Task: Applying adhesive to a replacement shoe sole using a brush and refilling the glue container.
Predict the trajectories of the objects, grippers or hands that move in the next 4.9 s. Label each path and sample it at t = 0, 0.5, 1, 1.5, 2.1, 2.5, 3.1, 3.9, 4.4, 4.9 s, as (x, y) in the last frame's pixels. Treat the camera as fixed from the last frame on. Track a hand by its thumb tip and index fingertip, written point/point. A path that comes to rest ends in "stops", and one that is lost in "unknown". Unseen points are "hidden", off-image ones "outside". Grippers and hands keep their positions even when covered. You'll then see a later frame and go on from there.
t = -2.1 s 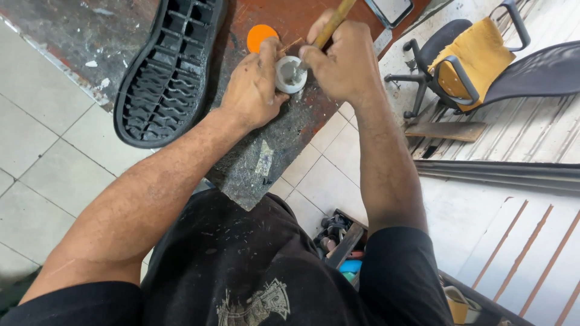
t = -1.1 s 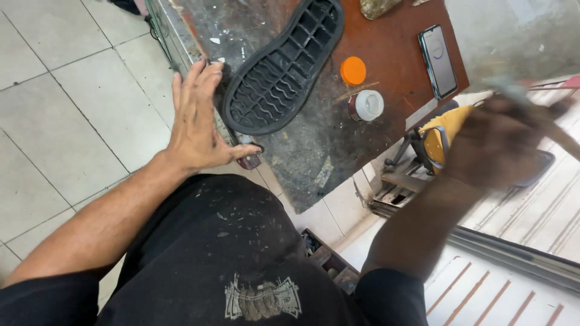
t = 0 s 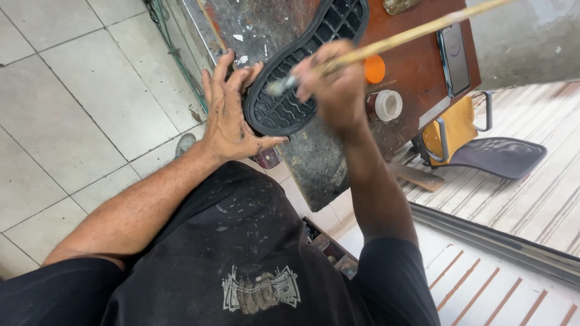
long wooden-handled brush: (394, 41) (362, 57) (406, 65) (434, 84) outside outside (453, 12) (421, 10) outside outside
right hand: (309, 63)/(319, 61) (284, 91)/(295, 89) (302, 88)/(310, 93) (324, 77)/(336, 89) outside outside (349, 32)/(355, 35) (362, 32)/(360, 39) (370, 10)/(375, 8) outside/(387, 2)

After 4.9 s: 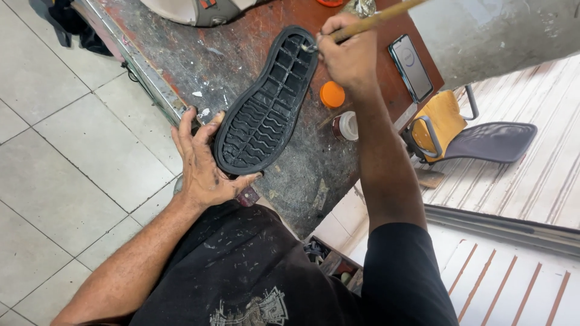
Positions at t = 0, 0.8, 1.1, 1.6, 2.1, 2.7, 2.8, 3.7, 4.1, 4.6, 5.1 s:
long wooden-handled brush: (376, 19) (393, 71) (383, 78) (351, 88) (350, 97) (357, 130) (343, 120) (379, 115) (361, 141) (365, 70) (397, 89)
black rubber shoe sole: (269, 100) (268, 102) (268, 103) (265, 103) (265, 108) (264, 106) (266, 105) (268, 113) (265, 108) (264, 106) (265, 102)
right hand: (320, 35)/(324, 42) (296, 87)/(298, 91) (278, 103)/(282, 110) (268, 117)/(273, 126) (273, 136)/(276, 145) (253, 152)/(253, 157) (253, 156)/(253, 164) (285, 128)/(301, 143) (262, 123)/(265, 134) (287, 91)/(290, 97) (278, 115)/(283, 119)

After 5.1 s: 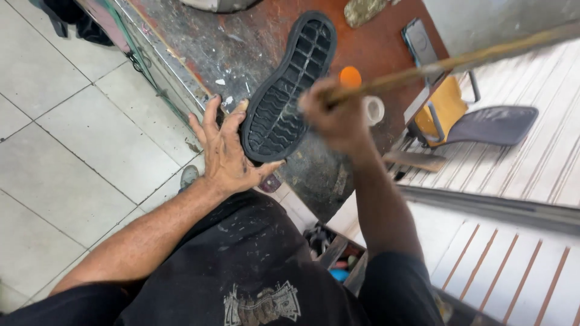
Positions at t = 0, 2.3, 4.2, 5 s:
long wooden-handled brush: (426, 71) hidden (446, 267) (428, 282)

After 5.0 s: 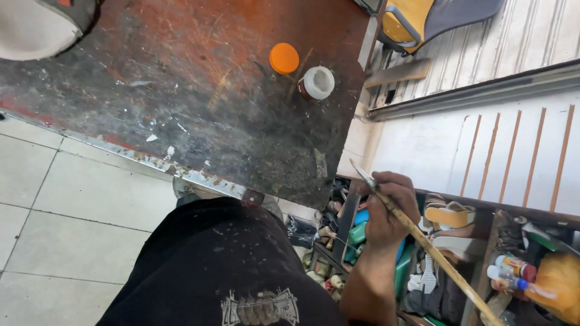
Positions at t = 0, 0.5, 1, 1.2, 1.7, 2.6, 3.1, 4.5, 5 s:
long wooden-handled brush: (426, 245) (476, 195) (468, 141) (418, 147) (419, 113) (428, 85) (430, 104) (317, 136) (312, 120)
black rubber shoe sole: hidden (212, 104) (204, 110) (204, 110) (204, 110) (204, 110) (204, 110) (200, 178) (200, 175)
small white-rimmed glue jar: (317, 83) (317, 83) (322, 90) (324, 94) (325, 97) (327, 98) (327, 86) stops
right hand: (375, 190)/(378, 191) (395, 152)/(400, 152) (390, 118)/(404, 120) (359, 114)/(361, 115) (348, 104)/(351, 104) (357, 99)/(365, 105) (381, 85)/(387, 87) (234, 140)/(240, 138) (227, 124)/(235, 120)

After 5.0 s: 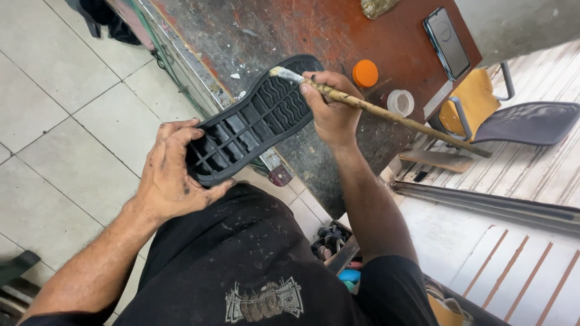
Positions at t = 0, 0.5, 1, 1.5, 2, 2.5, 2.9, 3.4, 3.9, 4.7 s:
long wooden-handled brush: (379, 111) (389, 111) (378, 119) (363, 130) (357, 115) (379, 103) (411, 88) (362, 139) (417, 108) (400, 94)
left hand: (231, 183)/(197, 133) (226, 189)/(202, 114) (224, 183)/(204, 117) (224, 182)/(204, 116) (222, 181)/(202, 117) (223, 180)/(204, 116) (225, 180)/(203, 113) stops
right hand: (304, 84)/(315, 80) (321, 65)/(325, 66) (310, 69)/(314, 73) (297, 75)/(300, 87) (298, 70)/(304, 93) (306, 64)/(313, 75) (339, 52)/(343, 58) (288, 84)/(294, 109) (346, 57)/(348, 64) (324, 69)/(328, 71)

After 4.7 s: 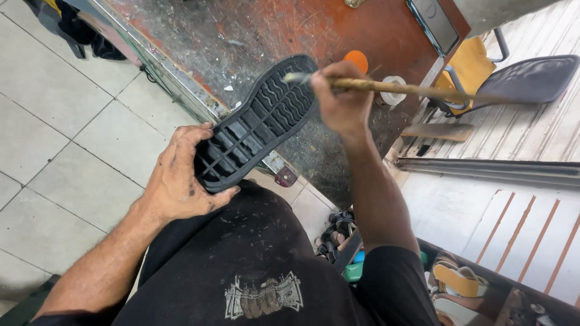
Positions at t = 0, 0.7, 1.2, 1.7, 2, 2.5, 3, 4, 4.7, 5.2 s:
long wooden-handled brush: (394, 88) (379, 110) (454, 179) (530, 202) (523, 198) (483, 147) (498, 124) (493, 104) (471, 153) (388, 132)
black rubber shoe sole: (257, 122) (257, 122) (279, 88) (275, 81) (275, 81) (275, 81) (275, 81) (275, 81) (275, 81) (278, 89)
small white-rimmed glue jar: (391, 91) (391, 91) (391, 91) (391, 91) (392, 104) (392, 113) (392, 114) (396, 113) (393, 108) (393, 108)
left hand: (236, 191)/(209, 133) (235, 187)/(210, 135) (259, 142)/(231, 99) (387, 136)/(394, 88) (384, 115)/(407, 86) (386, 122)/(410, 97) (383, 121)/(404, 100) (383, 118)/(404, 98) (376, 155)/(387, 122) (264, 155)/(222, 98)
right hand: (317, 73)/(321, 75) (313, 73)/(310, 99) (405, 131)/(405, 131) (453, 145)/(461, 140) (463, 149)/(468, 148) (423, 129)/(427, 127) (425, 115)/(426, 116) (419, 109)/(420, 111) (468, 150)/(470, 139) (307, 108)/(317, 111)

